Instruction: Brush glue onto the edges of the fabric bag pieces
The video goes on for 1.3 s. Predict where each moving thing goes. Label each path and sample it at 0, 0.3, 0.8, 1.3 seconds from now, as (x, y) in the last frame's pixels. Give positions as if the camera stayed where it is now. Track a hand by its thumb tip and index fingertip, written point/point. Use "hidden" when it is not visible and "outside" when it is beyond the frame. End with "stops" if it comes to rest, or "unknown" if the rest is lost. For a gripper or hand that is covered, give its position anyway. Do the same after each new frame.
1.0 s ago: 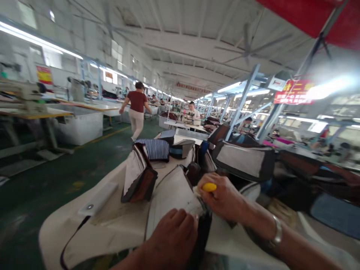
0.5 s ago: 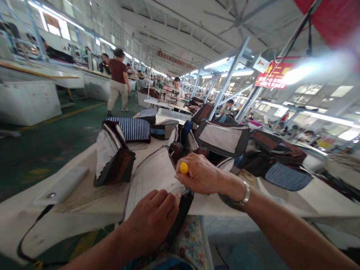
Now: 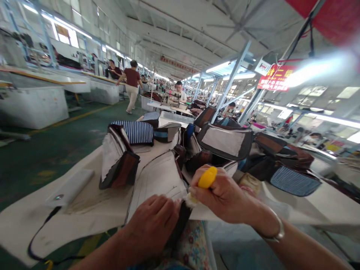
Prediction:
yellow-handled glue brush: (202, 184) (221, 184) (177, 186) (197, 168)
black bag piece with white lining: (159, 187) (161, 194) (145, 196) (159, 211)
left hand: (177, 217)/(183, 208) (147, 195)/(156, 188) (149, 195)/(144, 180) (142, 182)/(143, 182)
right hand: (193, 189)/(197, 198) (227, 174)/(221, 185) (185, 175)/(179, 181) (204, 162)/(200, 167)

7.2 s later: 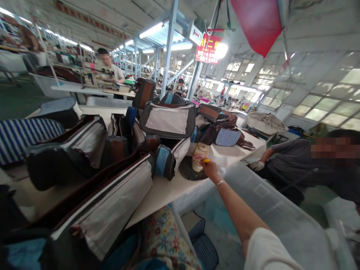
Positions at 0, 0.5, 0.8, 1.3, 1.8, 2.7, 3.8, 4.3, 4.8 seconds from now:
yellow-handled glue brush: (205, 160) (205, 169) (212, 166) (210, 153) (165, 162) (170, 169) (146, 190) (78, 228) (119, 190)
bag piece with blue and brown end panels: hidden hidden hidden (108, 228) (107, 228) (104, 224) (65, 258) (52, 241) (65, 231)
right hand: (200, 160)/(202, 161) (202, 168)/(201, 167) (209, 164)/(206, 166) (209, 148)/(205, 152) (152, 165)/(152, 169) (153, 173)/(151, 181) (151, 171)/(151, 179) (90, 200)/(93, 214) (122, 176)/(125, 185)

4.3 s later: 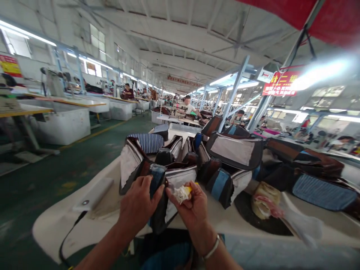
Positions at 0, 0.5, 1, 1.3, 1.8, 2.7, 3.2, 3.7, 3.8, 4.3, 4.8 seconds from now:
yellow-handled glue brush: (186, 192) (209, 181) (207, 166) (205, 168) (205, 173) (261, 225) (243, 211) (240, 190) (228, 185) (219, 187) (222, 186)
bag piece with blue and brown end panels: (172, 194) (175, 192) (184, 221) (191, 227) (192, 228) (199, 208) (197, 199) (191, 205) (191, 205) (186, 205) (183, 204)
left hand: (160, 186)/(153, 179) (166, 176)/(158, 174) (171, 181)/(159, 191) (176, 185)/(169, 194) (178, 186)/(170, 196) (191, 177)/(186, 172) (217, 247)/(208, 230) (194, 211)/(193, 196) (194, 208)/(194, 195) (188, 200)/(190, 189) (186, 197)/(188, 186)
right hand: (193, 180)/(191, 189) (213, 173)/(211, 180) (206, 161)/(205, 165) (195, 168)/(192, 168) (200, 172)/(197, 173) (266, 222)/(265, 233) (250, 211)/(249, 223) (241, 186)/(243, 190) (224, 182)/(225, 183) (211, 187)/(212, 188) (214, 189)/(215, 192)

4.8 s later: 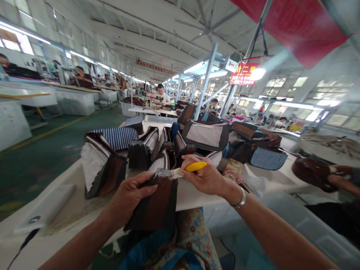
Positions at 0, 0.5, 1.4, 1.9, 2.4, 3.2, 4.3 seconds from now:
yellow-handled glue brush: (190, 169) (179, 149) (187, 164) (180, 170) (192, 173) (175, 163) (163, 169)
bag piece with blue and brown end panels: (156, 194) (154, 196) (157, 192) (159, 192) (148, 192) (135, 201) (136, 213)
left hand: (159, 186)/(161, 176) (155, 186)/(159, 177) (163, 199)/(167, 196) (165, 206)/(171, 202) (140, 186)/(140, 185) (135, 183)/(136, 180) (138, 183)/(137, 182)
right hand: (183, 172)/(184, 175) (165, 156)/(168, 160) (177, 169)/(178, 173) (170, 176)/(175, 180) (188, 164)/(192, 170) (177, 155)/(181, 161) (152, 174)/(150, 176)

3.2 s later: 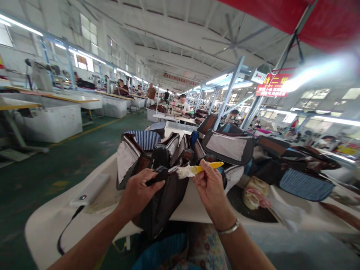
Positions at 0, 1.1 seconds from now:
yellow-handled glue brush: (200, 169) (192, 172)
bag piece with blue and brown end panels: (161, 197) (163, 208)
right hand: (203, 161)/(205, 167) (182, 175)/(180, 176)

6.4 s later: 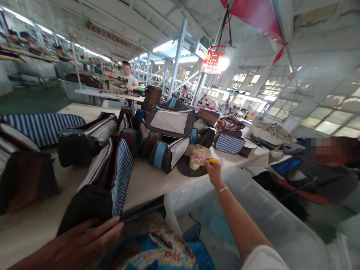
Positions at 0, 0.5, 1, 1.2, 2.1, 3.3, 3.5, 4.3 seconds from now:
yellow-handled glue brush: (210, 160) (202, 159) (205, 163) (207, 164) (149, 145) (133, 138) (118, 148) (119, 135)
black bag piece with striped flap: hidden hidden (117, 177) (118, 177) (115, 182) (108, 185) (105, 185) (110, 183)
right hand: (204, 158)/(205, 161) (198, 158)/(199, 159) (201, 162)/(200, 164) (202, 157)/(201, 165) (136, 151)/(137, 153) (120, 141)/(123, 147) (112, 153)/(120, 157) (107, 147)/(116, 150)

